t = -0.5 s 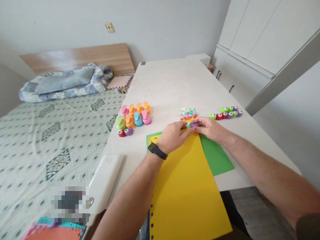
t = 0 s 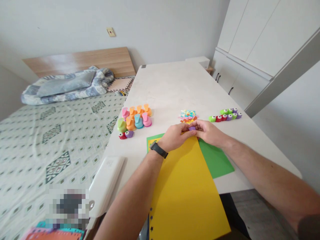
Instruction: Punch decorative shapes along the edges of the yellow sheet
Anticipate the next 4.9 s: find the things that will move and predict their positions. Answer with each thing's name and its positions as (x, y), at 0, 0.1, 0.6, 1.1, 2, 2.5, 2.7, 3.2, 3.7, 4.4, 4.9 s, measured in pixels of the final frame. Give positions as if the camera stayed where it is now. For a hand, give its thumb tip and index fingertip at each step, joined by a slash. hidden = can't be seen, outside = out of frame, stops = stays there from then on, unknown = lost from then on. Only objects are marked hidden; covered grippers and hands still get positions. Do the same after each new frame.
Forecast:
small purple craft punch: (192, 129) (192, 129) (191, 129) (191, 130) (193, 126) (196, 122) (197, 119) (199, 118) (199, 119) (195, 118) (196, 117)
left hand: (196, 132)/(194, 131) (196, 132)/(193, 131) (195, 133)/(193, 130) (196, 134)/(194, 133) (195, 135)/(191, 126) (189, 136)/(189, 128) (189, 135)/(190, 128) (189, 135)/(190, 128) (189, 135)/(189, 130) stops
right hand: (190, 133)/(188, 128) (190, 133)/(187, 128) (192, 134)/(186, 128) (193, 135)/(186, 129) (192, 129)/(189, 125) (196, 117)/(195, 122) (198, 114)/(195, 122) (203, 113)/(197, 120) (200, 112)/(198, 119) (193, 112)/(195, 116) (194, 111)/(196, 114)

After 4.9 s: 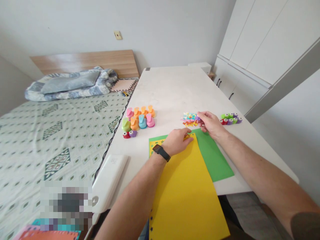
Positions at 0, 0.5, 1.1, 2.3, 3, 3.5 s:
right hand: (197, 114)/(199, 117) (198, 113)/(198, 117) (197, 114)/(199, 117) (205, 111)/(200, 117) (199, 114)/(201, 118) (197, 111)/(200, 114)

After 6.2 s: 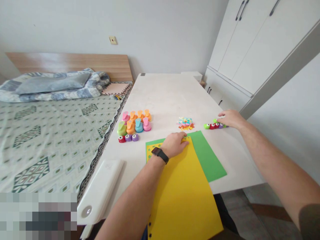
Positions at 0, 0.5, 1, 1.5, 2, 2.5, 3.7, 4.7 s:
yellow paper sheet: (181, 185) (181, 185) (186, 182) (200, 170) (200, 165) stops
small green craft punch: (216, 121) (213, 113) (193, 127) (199, 122) (199, 116) (185, 127) (185, 128) (183, 130)
left hand: (187, 142)/(187, 137) (187, 142)/(187, 137) (185, 136)/(186, 131) (180, 130)/(178, 131) (176, 131)/(174, 134) (180, 134)/(178, 136) stops
right hand: (217, 120)/(219, 117) (213, 114)/(215, 113) (194, 130)/(192, 124) (199, 127)/(196, 119) (197, 123)/(195, 114) (183, 133)/(181, 124) (185, 134)/(181, 125) (182, 135)/(179, 127)

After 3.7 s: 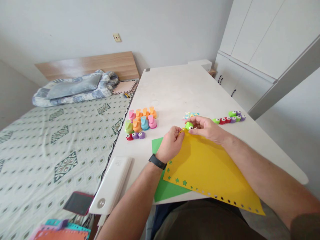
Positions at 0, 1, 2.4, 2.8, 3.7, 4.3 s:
left hand: (184, 132)/(183, 134) (184, 131)/(182, 133) (186, 134)/(184, 134) (185, 134)/(184, 133) (192, 136)/(187, 133) (192, 137)/(186, 135)
right hand: (189, 132)/(186, 122) (187, 133)/(184, 124) (186, 135)/(183, 129) (186, 135)/(184, 130) (189, 136)/(185, 132) (191, 137)/(185, 132)

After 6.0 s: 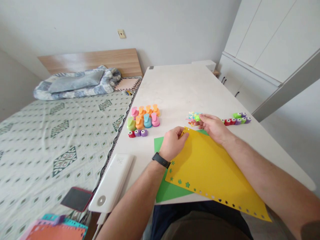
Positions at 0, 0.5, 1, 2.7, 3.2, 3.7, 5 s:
small green craft punch: (197, 118) (198, 117) (196, 117) (149, 131) stops
small green craft punch: (237, 115) (237, 115) (237, 115) (237, 115) (237, 115) (237, 115) (230, 107)
right hand: (199, 115)/(197, 118) (200, 115)/(198, 117) (199, 117)/(197, 118) (148, 132)/(149, 129) (142, 134)/(146, 128) (156, 118)/(160, 115) (232, 109)/(232, 107)

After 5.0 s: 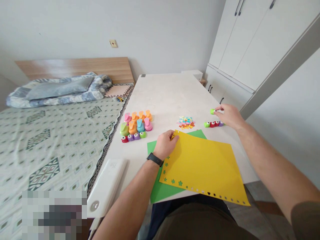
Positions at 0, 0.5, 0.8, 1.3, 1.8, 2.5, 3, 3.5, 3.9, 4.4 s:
small green craft punch: (213, 111) (184, 126) (183, 129) (183, 132) stops
right hand: (215, 113)/(215, 111) (185, 128)/(187, 125) (184, 132)/(183, 126) (183, 137)/(180, 130) (183, 137)/(180, 130) (182, 138)/(179, 133) stops

